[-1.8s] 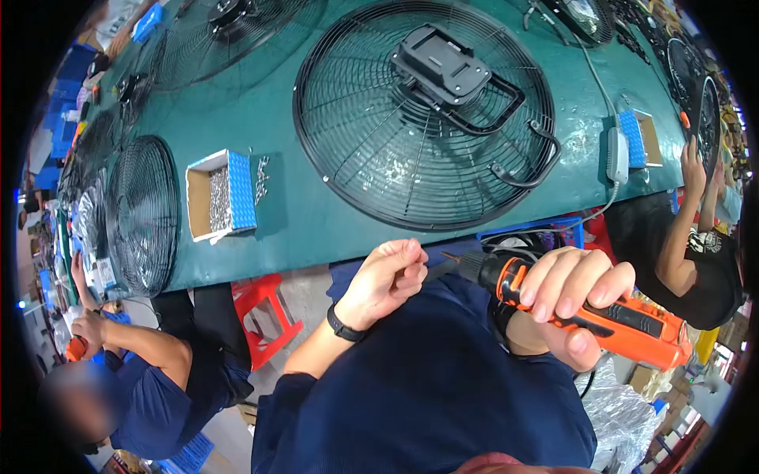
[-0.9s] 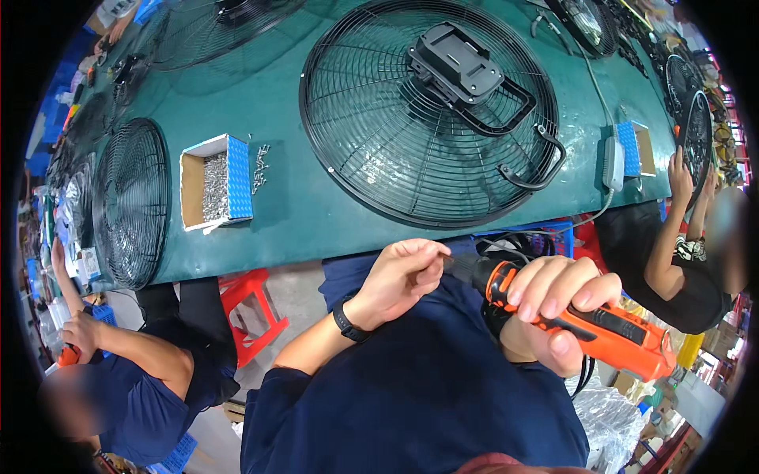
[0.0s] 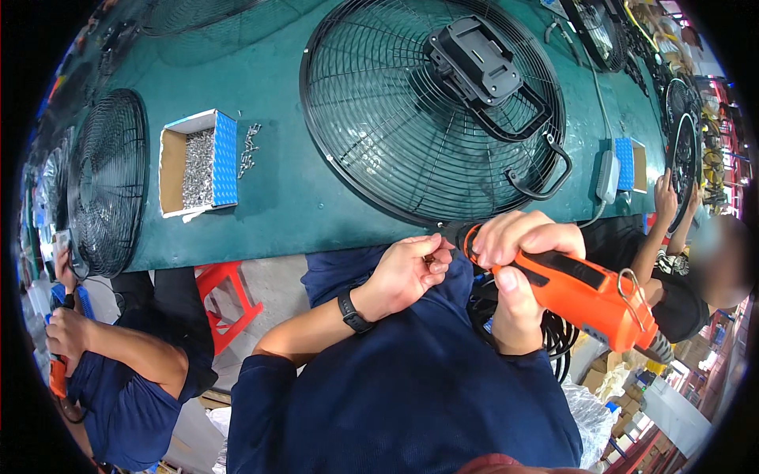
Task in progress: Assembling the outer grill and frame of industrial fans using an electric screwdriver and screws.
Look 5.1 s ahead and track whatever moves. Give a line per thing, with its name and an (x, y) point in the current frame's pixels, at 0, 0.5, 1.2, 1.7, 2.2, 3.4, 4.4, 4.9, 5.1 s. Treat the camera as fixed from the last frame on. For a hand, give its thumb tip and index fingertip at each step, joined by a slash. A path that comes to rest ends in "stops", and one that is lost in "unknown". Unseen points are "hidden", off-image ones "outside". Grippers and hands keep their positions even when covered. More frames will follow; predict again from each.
orange electric screwdriver: (557, 282) (561, 251) (578, 214) (537, 240) (593, 328) (561, 317) (541, 251) (535, 243) (554, 248)
black fan grill assembly with handle: (433, 107) (433, 107) (441, 94) (432, 95) (426, 101) stops
handful of small silver screws: (428, 260) (414, 261) (387, 238) hidden hidden (421, 257) (425, 262) (421, 262) (420, 258)
left hand: (435, 235)/(444, 247) (419, 244)/(438, 241) (379, 229)/(398, 227) (319, 199)/(329, 181) (411, 241)/(420, 232) (427, 235)/(440, 238) (421, 232)/(442, 240) stops
right hand: (500, 273)/(534, 244) (525, 238)/(552, 208) (576, 199)/(573, 188) (512, 254)/(508, 224) (586, 339)/(606, 308) (546, 335)/(582, 296) (478, 243)/(517, 214) (493, 246)/(523, 213) (520, 242)/(545, 201)

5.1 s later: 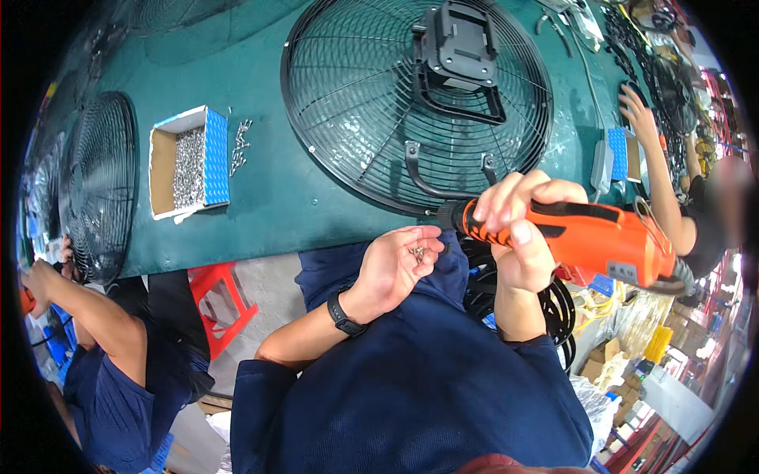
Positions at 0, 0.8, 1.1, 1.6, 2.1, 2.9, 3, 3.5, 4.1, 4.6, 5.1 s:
orange electric screwdriver: (557, 235) (587, 275) (561, 265) (531, 249) (499, 250) (514, 247) (504, 257) (547, 232) (598, 260) (598, 261) (569, 264)
black fan grill assembly with handle: (419, 94) (423, 92) (420, 94) (416, 104) (411, 119) (410, 105) (409, 106) (415, 99) (434, 97) (440, 103) (421, 97)
left hand: (415, 230)/(436, 231) (407, 221)/(407, 155) (412, 218)/(411, 160) (411, 220)/(416, 162) (408, 228)/(420, 176) (418, 225)/(418, 159) (421, 226)/(418, 159) (421, 224)/(416, 157) (417, 216)/(417, 158) (405, 216)/(396, 190) (432, 224)/(422, 212)
right hand: (523, 229)/(547, 188) (564, 276)/(595, 241) (534, 263)/(566, 227) (493, 260)/(527, 224) (474, 279)/(510, 244) (536, 324)/(508, 191) (484, 304)/(501, 209) (499, 219)/(521, 177) (595, 248)/(606, 221) (635, 296)/(611, 205) (610, 340)/(577, 226)

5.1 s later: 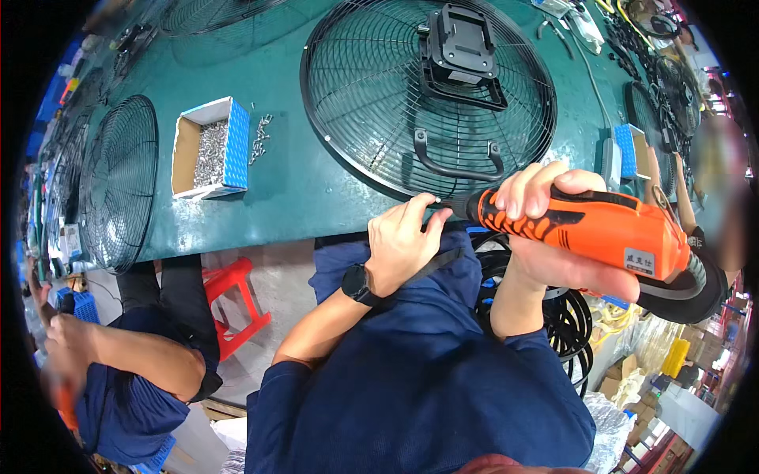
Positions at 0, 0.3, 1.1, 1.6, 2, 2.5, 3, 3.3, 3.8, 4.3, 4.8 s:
orange electric screwdriver: (575, 223) (564, 207) (560, 199) (572, 213) (558, 198) (562, 191) (564, 185) (561, 174) (561, 179) (601, 231) (615, 204)
left hand: (443, 215)/(432, 202) (441, 212)/(431, 202) (437, 215)/(437, 203) (439, 213)/(427, 201) (439, 212)/(429, 203) (440, 212)/(435, 203) (442, 212)/(430, 202) (439, 211)/(431, 202) (440, 210)/(435, 202) (438, 204)/(435, 201) (274, 240)/(269, 239)
right hand: (630, 309)/(576, 176) (624, 296)/(557, 161) (635, 277)/(536, 173) (635, 301)/(553, 170) (625, 287)/(526, 157) (631, 281)/(532, 161) (634, 267)/(539, 145) (633, 246)/(519, 146) (638, 246)/(528, 142) (668, 312)/(619, 183) (682, 247)/(629, 163)

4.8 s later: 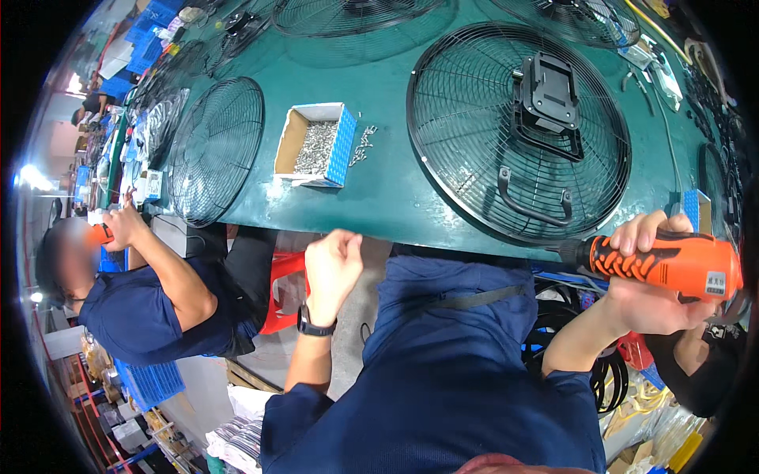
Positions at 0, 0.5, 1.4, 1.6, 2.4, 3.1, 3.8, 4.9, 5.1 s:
orange electric screwdriver: (658, 261) (665, 279) (648, 319) (641, 321) (616, 297) (590, 234) (576, 225) (684, 225) (686, 221)
black fan grill assembly with handle: (519, 133) (519, 133) (519, 133) (519, 133) (519, 133) (519, 133) (519, 133) (531, 154) (525, 152)
handful of small silver screws: hidden hidden hidden (510, 275) (499, 270) (499, 272) (479, 268) hidden hidden
left hand: (357, 236)/(353, 235) (366, 144)/(367, 138) (508, 250)/(515, 255) (520, 251)/(530, 262) (509, 246)/(518, 258) (499, 241)/(515, 260) (479, 245)/(502, 254) (455, 165)/(448, 178) (425, 124)/(425, 124)
right hand: (711, 312)/(675, 222) (701, 319)/(682, 237) (678, 394)/(690, 309) (669, 396)/(680, 315) (638, 364)/(644, 277) (589, 280)/(588, 208) (579, 270)/(570, 202) (684, 209)/(684, 212) (683, 206)/(684, 207)

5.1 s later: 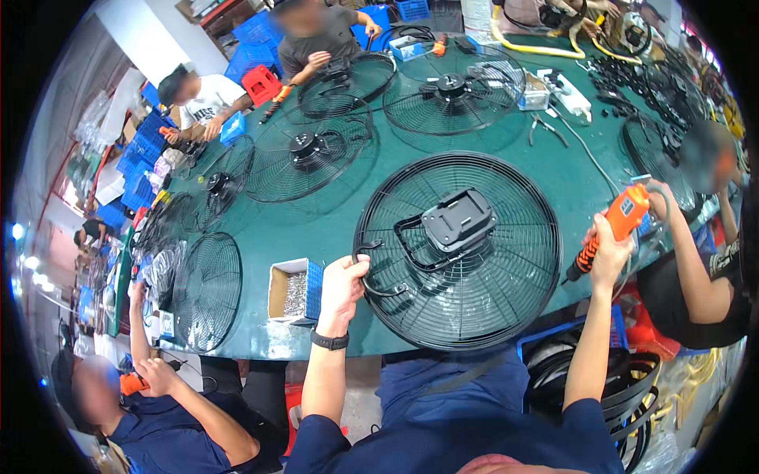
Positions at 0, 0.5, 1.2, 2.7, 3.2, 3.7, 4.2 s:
orange electric screwdriver: (611, 225) (611, 235) (611, 264) (478, 353) (469, 351) (461, 352) (449, 350)
left hand: (365, 262)/(366, 261) (360, 285)/(362, 271) (408, 336)/(415, 332) (421, 348)/(431, 349) (417, 341)/(426, 344) (426, 336)/(431, 339) (423, 341)/(426, 342)
right hand: (601, 216)/(605, 215) (601, 220)/(606, 219) (598, 252)/(607, 241) (491, 379)/(482, 334) (475, 373)/(470, 332) (482, 364)/(463, 321) (484, 357)/(454, 316)

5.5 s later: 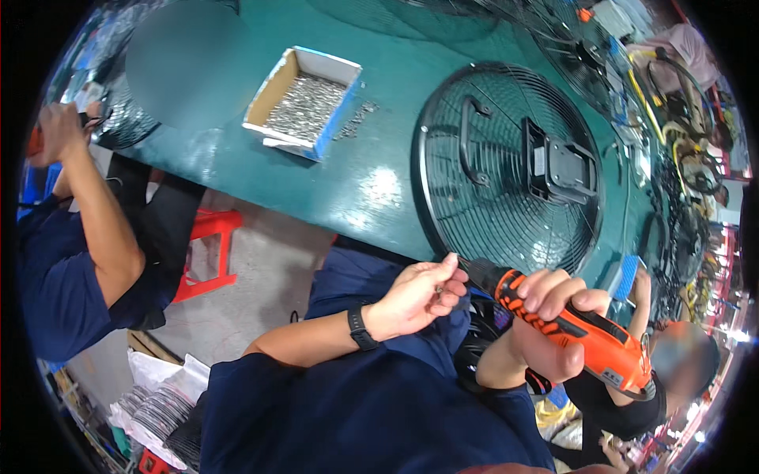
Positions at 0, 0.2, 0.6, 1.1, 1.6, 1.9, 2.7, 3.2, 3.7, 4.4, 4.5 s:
orange electric screwdriver: (567, 322) (564, 314) (563, 294) (568, 268) (553, 286) (575, 267) (624, 303) (625, 288) (626, 301) (603, 357) (604, 362)
left hand: (452, 254)/(460, 280) (452, 253)/(461, 282) (447, 252)/(460, 278) (451, 280)/(457, 286) (437, 275)/(446, 279) (423, 268)/(435, 265) (453, 142)/(438, 121) (443, 104)/(446, 92) (415, 136)/(420, 117) (443, 289)/(449, 291) (444, 283)/(450, 282)
right hand: (580, 355)/(586, 298) (580, 348)/(585, 290) (582, 326)/(582, 264) (532, 273)/(540, 228) (478, 286)/(496, 251) (544, 278)/(544, 227) (626, 287)/(627, 285) (628, 274)/(629, 273) (629, 288)/(631, 284) (612, 368)/(623, 342) (614, 382)/(626, 350)

